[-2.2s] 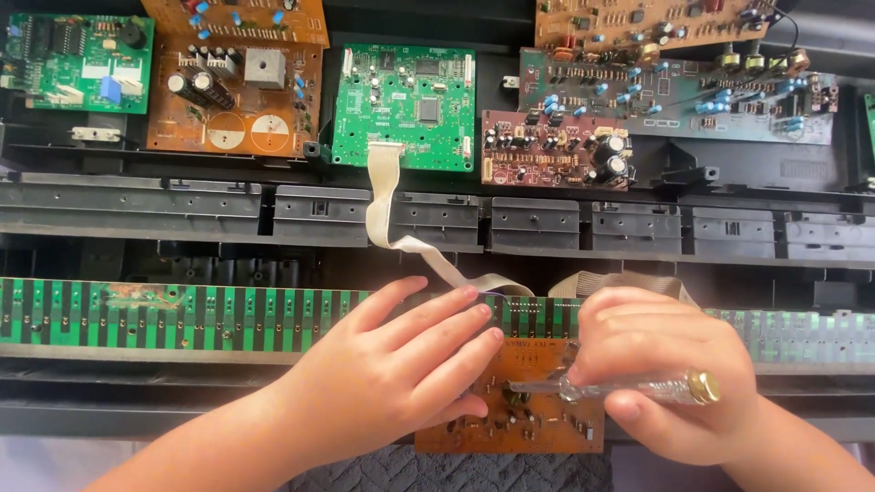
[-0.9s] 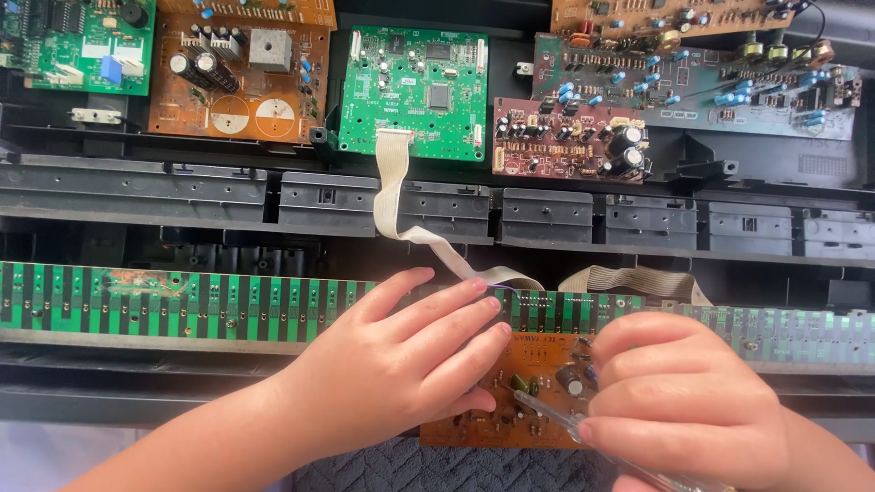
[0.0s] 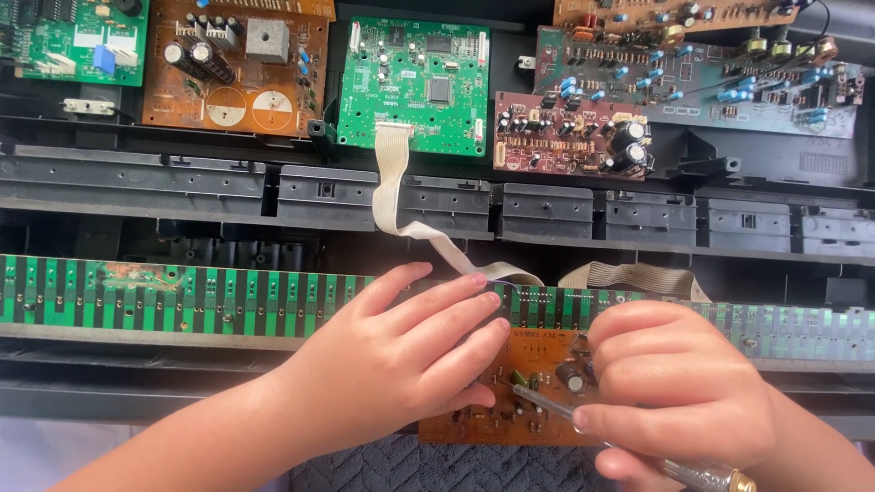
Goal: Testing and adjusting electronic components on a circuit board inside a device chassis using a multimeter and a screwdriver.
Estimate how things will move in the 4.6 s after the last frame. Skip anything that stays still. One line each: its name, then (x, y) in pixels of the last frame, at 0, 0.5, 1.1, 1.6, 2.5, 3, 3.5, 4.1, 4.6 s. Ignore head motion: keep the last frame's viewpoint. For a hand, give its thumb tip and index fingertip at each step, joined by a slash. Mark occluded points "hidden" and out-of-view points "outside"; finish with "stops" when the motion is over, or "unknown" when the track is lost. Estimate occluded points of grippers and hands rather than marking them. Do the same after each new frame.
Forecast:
clear-handled tester screwdriver with brass cap: (629, 444) (619, 450) (570, 469) (628, 439) (647, 365) (657, 351) (678, 376) (689, 352) (701, 365)
right hand: (593, 448)/(582, 432) (593, 468)/(577, 442) (550, 462)/(578, 466) (579, 421)/(574, 415) (611, 362)/(609, 375) (619, 333)/(614, 352) (625, 363)/(633, 379) (652, 322)/(646, 354) (659, 355)/(655, 374)

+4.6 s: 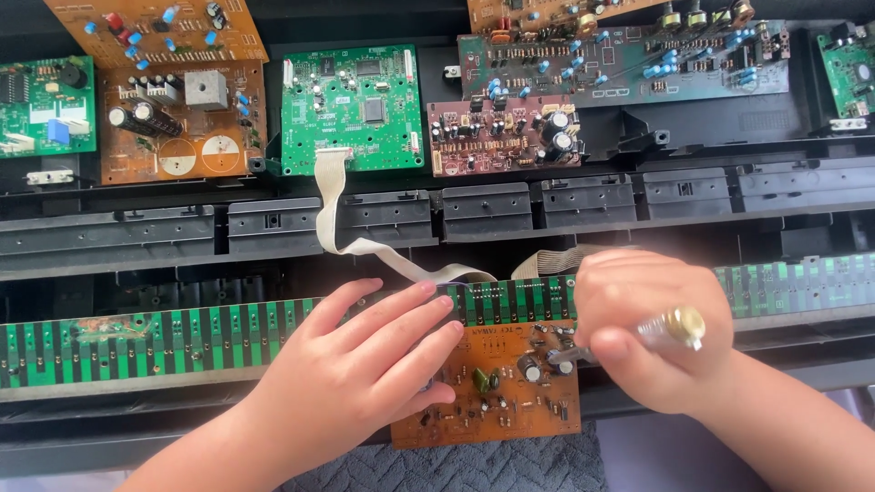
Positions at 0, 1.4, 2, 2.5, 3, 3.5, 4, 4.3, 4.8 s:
clear-handled tester screwdriver with brass cap: (629, 340) (670, 335) (655, 339) (646, 371) (653, 372) (676, 358) (669, 378) (709, 314) (707, 332)
right hand: (585, 337)/(595, 355) (653, 339)/(621, 339) (604, 351)/(607, 346) (615, 399)/(596, 363) (594, 371)/(611, 367) (657, 344)/(640, 352) (634, 385)/(625, 368) (700, 279)/(679, 325) (690, 288)/(669, 335)

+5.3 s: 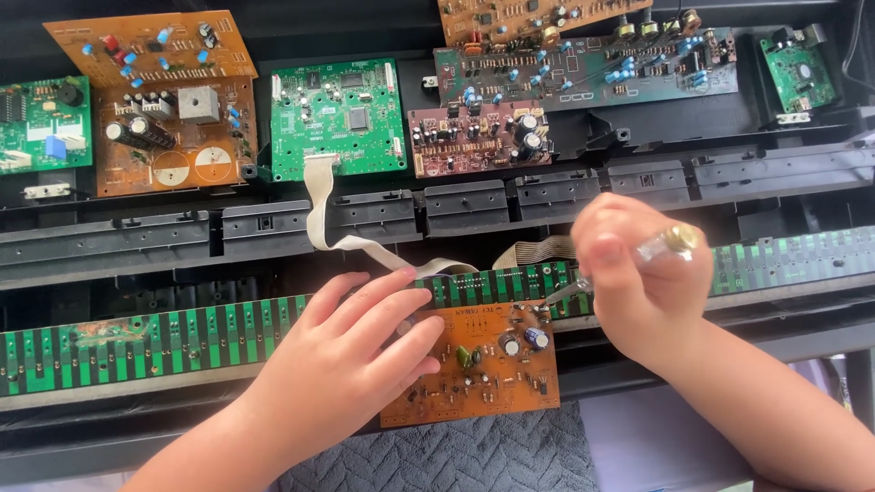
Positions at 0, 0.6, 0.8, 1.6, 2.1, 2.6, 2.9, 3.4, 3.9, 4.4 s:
clear-handled tester screwdriver with brass cap: (622, 269) (635, 285) (627, 322) (628, 341) (643, 347) (634, 376) (622, 389) (633, 364) (627, 353) (626, 377)
right hand: (590, 238)/(595, 283) (608, 250)/(610, 294) (580, 293)/(594, 322) (582, 326)/(591, 337) (620, 343)/(600, 345) (593, 383)/(595, 367) (584, 402)/(584, 375) (588, 357)/(596, 362) (578, 341)/(591, 355) (591, 386)/(586, 378)

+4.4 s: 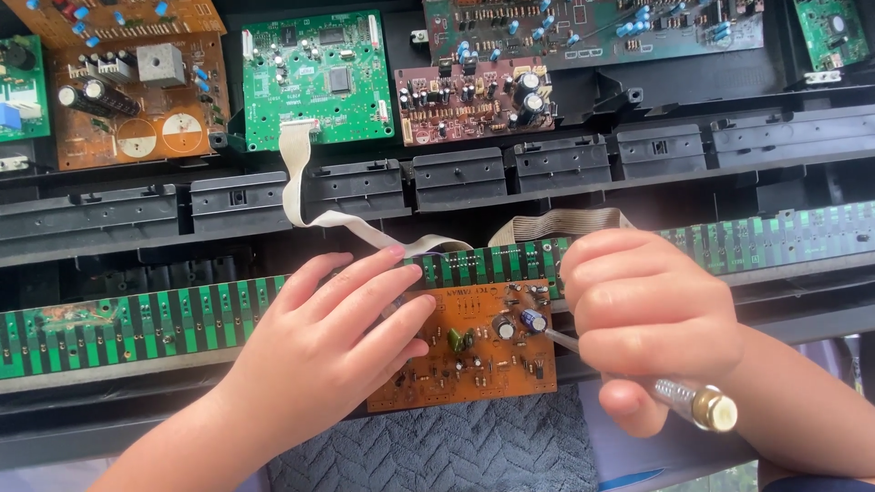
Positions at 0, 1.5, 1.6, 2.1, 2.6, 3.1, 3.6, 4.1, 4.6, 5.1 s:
clear-handled tester screwdriver with brass cap: (638, 374) (621, 387) (623, 385) (621, 378) (618, 382) (622, 388) (619, 388) (600, 399) (581, 419) (557, 385)
right hand: (600, 387)/(592, 372) (578, 397)/(572, 379) (578, 393)/(574, 380) (586, 384)/(570, 378) (595, 392)/(576, 383) (611, 411)/(576, 380) (598, 405)/(574, 371) (542, 388)/(559, 375) (528, 436)/(542, 382) (504, 400)/(578, 393)

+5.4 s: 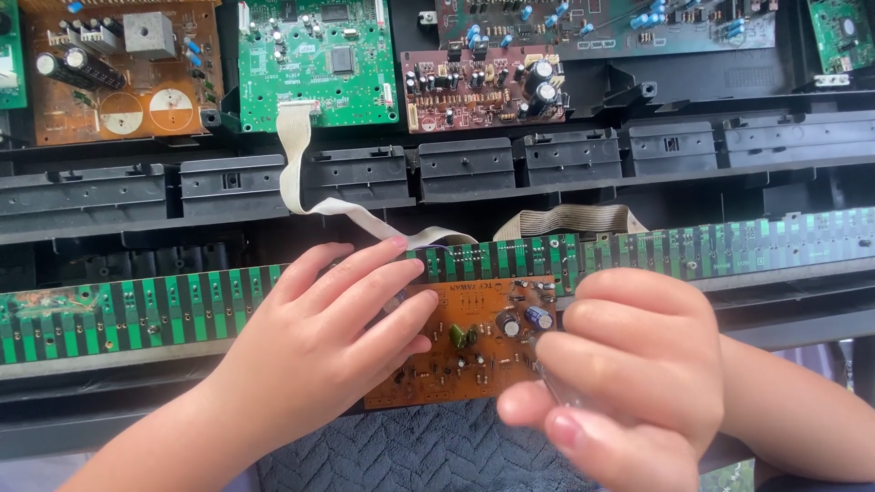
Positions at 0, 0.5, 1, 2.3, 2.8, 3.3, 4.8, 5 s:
clear-handled tester screwdriver with brass cap: (562, 390) (557, 379) (558, 352) (557, 393) (560, 401) (617, 369) (579, 356) (575, 359)
right hand: (500, 394)/(558, 415) (539, 423)/(528, 403) (531, 380)/(555, 346) (515, 438)/(539, 416) (570, 462)/(529, 435) (593, 415)/(573, 338) (565, 398)/(539, 332) (561, 397)/(538, 329)

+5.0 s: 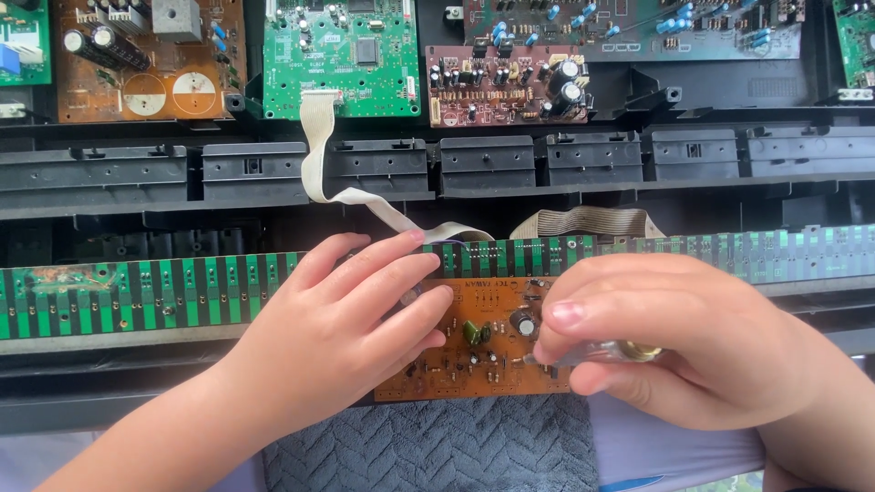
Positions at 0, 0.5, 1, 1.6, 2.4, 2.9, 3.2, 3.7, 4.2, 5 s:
clear-handled tester screwdriver with brass cap: (596, 354) (600, 336) (590, 321) (580, 325) (599, 320) (598, 324) (587, 311) (591, 308) (587, 289) (597, 335)
right hand: (579, 392)/(562, 322) (581, 375)/(565, 300) (581, 349)/(549, 284) (545, 364)/(543, 283) (554, 325)/(586, 285) (553, 339)/(580, 295) (554, 322)/(573, 279) (562, 312)/(585, 278) (552, 285)/(568, 234) (602, 362)/(634, 330)

